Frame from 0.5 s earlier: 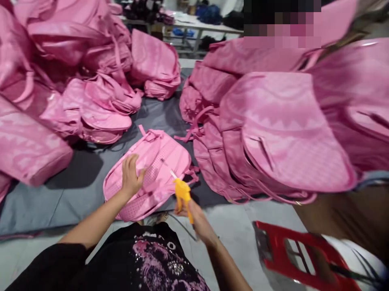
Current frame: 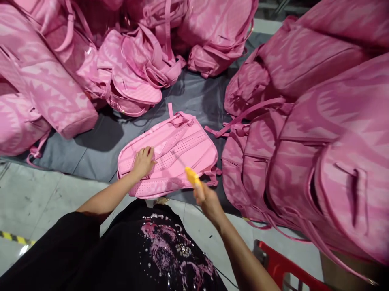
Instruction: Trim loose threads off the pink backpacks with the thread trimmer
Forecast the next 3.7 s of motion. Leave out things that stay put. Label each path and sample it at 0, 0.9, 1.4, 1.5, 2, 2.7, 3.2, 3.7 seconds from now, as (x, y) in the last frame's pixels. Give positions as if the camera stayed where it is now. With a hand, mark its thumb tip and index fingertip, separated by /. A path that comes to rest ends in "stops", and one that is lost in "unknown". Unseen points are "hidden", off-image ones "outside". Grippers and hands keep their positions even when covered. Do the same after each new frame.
yellow thread trimmer: (193, 176) (186, 165) (229, 195) (224, 201) (226, 227) (180, 221) (181, 225) (163, 236)
pink backpack: (167, 156) (170, 154) (166, 153) (166, 153) (175, 158) (178, 159) (179, 158) (178, 155)
left hand: (155, 162)/(154, 148) (145, 143)/(151, 145) (162, 201)/(173, 183) (162, 198)/(173, 182) (170, 179)/(174, 180) (144, 158)/(147, 164) (143, 152)/(150, 162) (148, 152)/(154, 162)
right hand: (197, 180)/(196, 190) (186, 170)/(195, 182) (221, 200)/(229, 216) (224, 204)/(231, 222) (239, 236)/(238, 247) (177, 230)/(180, 232) (177, 231)/(178, 230) (161, 248)/(159, 247)

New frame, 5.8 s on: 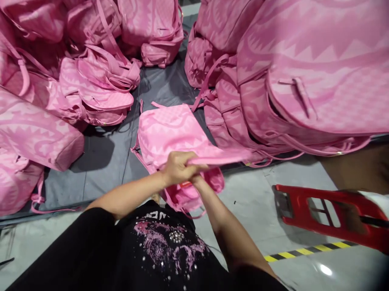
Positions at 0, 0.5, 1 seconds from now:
yellow thread trimmer: hidden (184, 193) (212, 186)
pink backpack: (176, 154) (166, 146) (163, 149)
left hand: (202, 164)/(190, 167) (159, 126)/(151, 138) (152, 121)/(145, 135)

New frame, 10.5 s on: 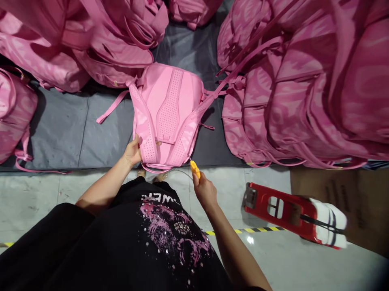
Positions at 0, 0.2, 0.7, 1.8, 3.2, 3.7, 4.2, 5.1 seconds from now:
yellow thread trimmer: (195, 169) (203, 169) (190, 187) (206, 203) (184, 169) (227, 161) (192, 158) (230, 169)
pink backpack: (168, 116) (182, 120) (188, 108) (238, 86) (200, 123) (199, 121) (199, 126) (198, 122)
left hand: (138, 131)/(155, 136) (146, 130)/(162, 138) (170, 124)/(182, 133) (199, 118)/(196, 115) (202, 113)/(198, 114) (203, 103)/(196, 109) (215, 115)/(210, 118) (215, 120)/(211, 121)
right hand: (194, 174)/(196, 175) (200, 172)/(201, 174) (190, 194)/(190, 194) (203, 208)/(199, 193) (182, 165)/(187, 167) (217, 164)/(221, 171) (203, 155)/(190, 161) (223, 169)/(229, 178)

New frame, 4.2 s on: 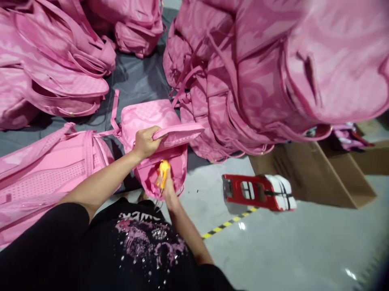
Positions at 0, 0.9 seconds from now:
yellow thread trimmer: (163, 172) (196, 174)
right hand: (173, 167)/(162, 175) (191, 176)/(198, 182)

